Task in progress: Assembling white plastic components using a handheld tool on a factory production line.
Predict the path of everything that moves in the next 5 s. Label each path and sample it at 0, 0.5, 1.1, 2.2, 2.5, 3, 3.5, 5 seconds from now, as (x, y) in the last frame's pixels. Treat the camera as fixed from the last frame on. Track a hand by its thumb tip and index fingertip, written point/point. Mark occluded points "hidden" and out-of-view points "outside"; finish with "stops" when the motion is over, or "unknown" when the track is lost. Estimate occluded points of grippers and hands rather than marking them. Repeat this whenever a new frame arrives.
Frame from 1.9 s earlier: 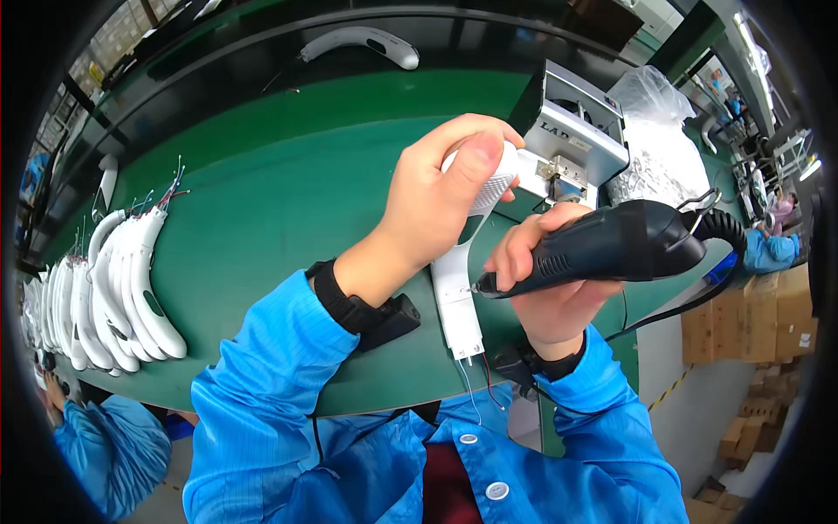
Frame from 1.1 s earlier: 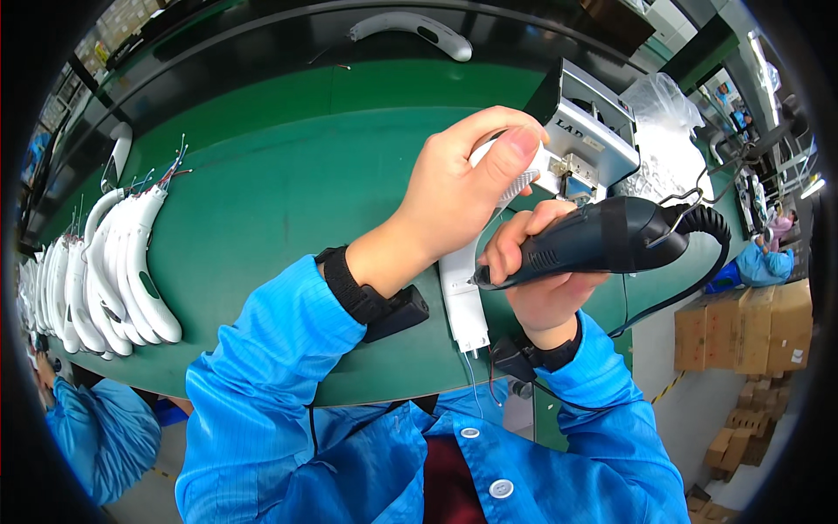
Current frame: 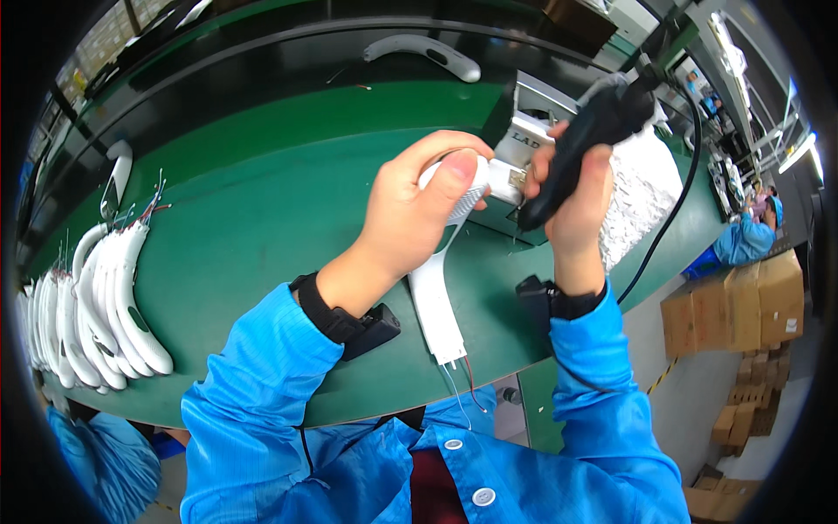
black electric screwdriver: (585, 144) (522, 268) (513, 275) (607, 231) (483, 181) (520, 185) (559, 180) (559, 180)
curved white plastic component with wires: (429, 262) (437, 266) (438, 268) (339, 107) (266, 57) stops
curved white plastic component with wires: (118, 174) (118, 174) (118, 174) (118, 174) (118, 174) (90, 131) (80, 103) (218, 377)
left hand: (467, 150)/(484, 154) (479, 151)/(496, 155) (481, 151)/(496, 157) (297, 64)/(271, 50) (224, 114)/(215, 100) (212, 135)/(202, 125) (217, 115)/(205, 105) (299, 279)/(301, 259)
right hand: (606, 149)/(551, 135) (615, 305)/(499, 232) (595, 307)/(488, 241) (625, 274)/(564, 198) (504, 273)/(484, 189) (494, 234)/(496, 221) (484, 298)/(493, 260) (548, 291)/(551, 270)

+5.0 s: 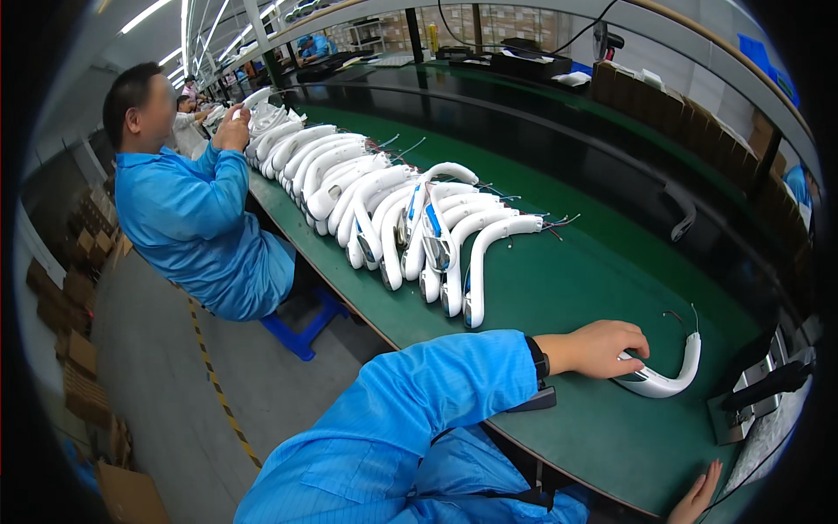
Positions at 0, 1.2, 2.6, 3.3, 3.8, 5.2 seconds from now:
black electric screwdriver: (766, 385) (766, 385) (766, 385) (766, 385) (763, 359) (759, 393)
curved white plastic component with wires: (665, 384) (689, 388) (731, 482) hidden (729, 430) (741, 424)
left hand: (635, 367)/(640, 357) (633, 372)/(638, 366) (656, 396)/(652, 395) (682, 449)/(679, 449) (655, 411)/(654, 403) (647, 388)/(677, 358)
right hand: (704, 474)/(712, 463) (697, 514)/(704, 503) (673, 488)/(678, 473) (673, 497)/(691, 484) (752, 379)/(759, 354) (749, 411)/(741, 386)

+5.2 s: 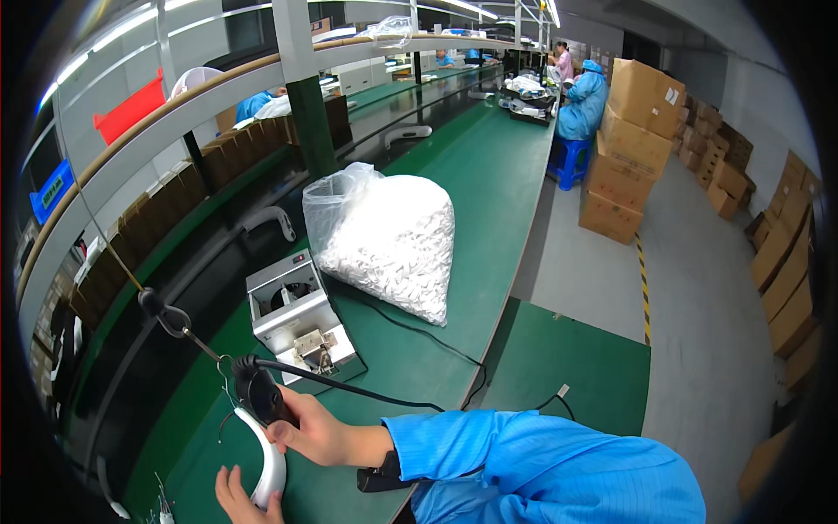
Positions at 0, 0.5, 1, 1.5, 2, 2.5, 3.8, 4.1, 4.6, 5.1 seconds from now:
black electric screwdriver: (262, 393) (247, 393) (249, 417) (251, 413) (279, 396) (224, 429) (284, 380) (302, 308) (262, 356) (240, 433)
curved white plastic component with wires: (271, 461) (268, 487) (244, 495) (229, 503) (219, 523) (226, 477) (242, 484) (225, 468) (233, 469) (239, 477)
left hand: (270, 496)/(238, 469) outside outside/(222, 511) outside/(217, 516) (181, 487)/(175, 463) (224, 398)/(222, 377) (219, 389)/(209, 376) (225, 403)/(217, 381) stops
right hand: (269, 429)/(257, 412) (272, 422)/(260, 402) (292, 388)/(269, 368) (296, 388)/(272, 366) (325, 360)/(288, 352) (282, 410)/(246, 392) (315, 351)/(290, 328) (347, 272)/(295, 276) (299, 320)/(275, 332) (300, 415)/(253, 410)

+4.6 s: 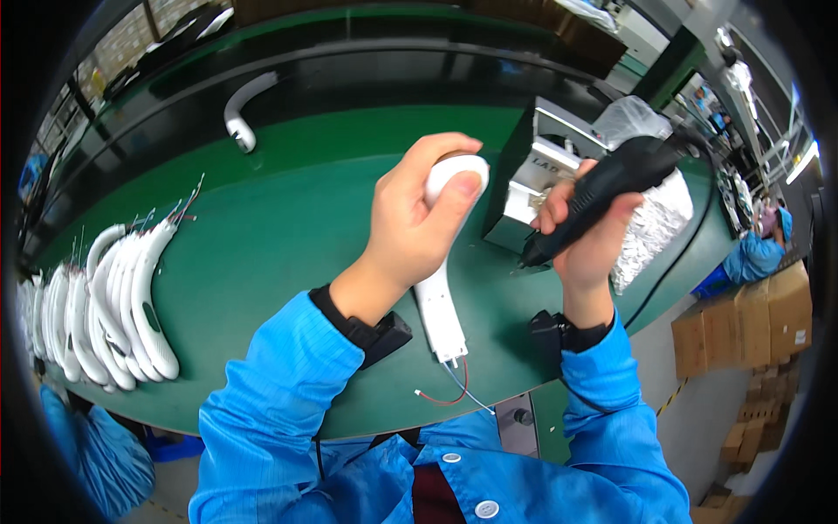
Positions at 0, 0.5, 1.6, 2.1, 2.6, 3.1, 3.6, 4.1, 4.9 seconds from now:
black electric screwdriver: (605, 194) (530, 241) (580, 247) (570, 228) (609, 233) (656, 188) (594, 234) (551, 254) (665, 196)
curved white plastic component with wires: (433, 275) (424, 282) (511, 74) stops
curved white plastic component with wires: (240, 106) (240, 106) (291, 83) (261, 177) (351, 296) (431, 293) (448, 267) (430, 281) (447, 270)
left hand: (470, 178)/(467, 147) (464, 171)/(466, 145) (343, 137)/(332, 112) (223, 83)/(224, 82) (335, 161)/(348, 163) (448, 176)/(465, 176) (479, 153)/(492, 167) (485, 163)/(494, 168) (486, 159)/(492, 168)
right hand: (645, 202)/(569, 173) (599, 288)/(488, 217) (630, 283)/(554, 218) (614, 255)/(532, 197) (644, 248)/(585, 196) (693, 209)/(636, 151) (645, 262)/(560, 201) (592, 297)/(495, 239) (707, 222)/(654, 160)

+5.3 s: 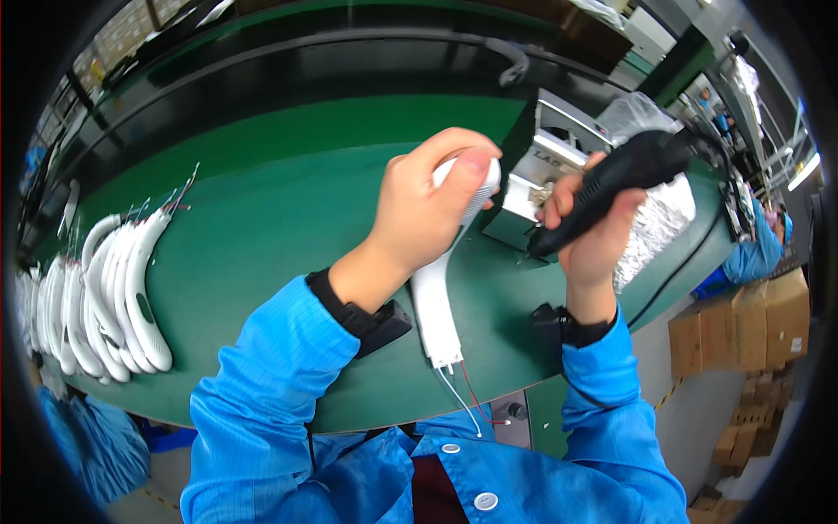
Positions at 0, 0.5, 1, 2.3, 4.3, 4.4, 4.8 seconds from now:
black electric screwdriver: (611, 187) (530, 252) (564, 258) (544, 223) hidden hidden (533, 232)
curved white plastic component with wires: (432, 269) (389, 289) (397, 274) (171, 182) stops
left hand: (482, 153)/(490, 158) (478, 144)/(488, 152) (479, 161)/(460, 149) (448, 270)/(438, 262) (473, 285)/(455, 264) (473, 290)/(457, 269) (465, 284)/(454, 268)
right hand: (651, 201)/(580, 164) (575, 303)/(479, 228) (626, 311)/(529, 215) (601, 246)/(544, 178) unknown

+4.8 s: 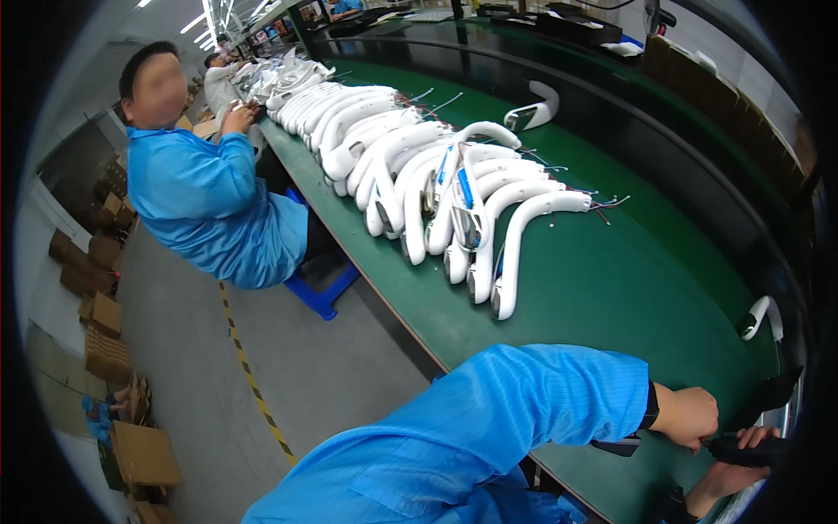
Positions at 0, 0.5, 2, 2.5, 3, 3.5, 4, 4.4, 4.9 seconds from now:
black electric screwdriver: (744, 451) (743, 444) (744, 461) (769, 432) hidden (772, 439) (773, 434) (760, 446) (753, 433)
curved white plastic component with wires: (540, 111) (540, 111) (625, 146) (691, 365) (690, 375) (644, 361) (659, 381) (715, 416) (707, 408)
left hand: (688, 452)/(692, 437) (685, 451)/(690, 436) (595, 169)/(589, 152) (711, 310)/(722, 282) (653, 451)/(685, 438) (678, 269)/(697, 282) (721, 296)/(712, 271) (774, 379)/(763, 363) (774, 364)/(763, 358)

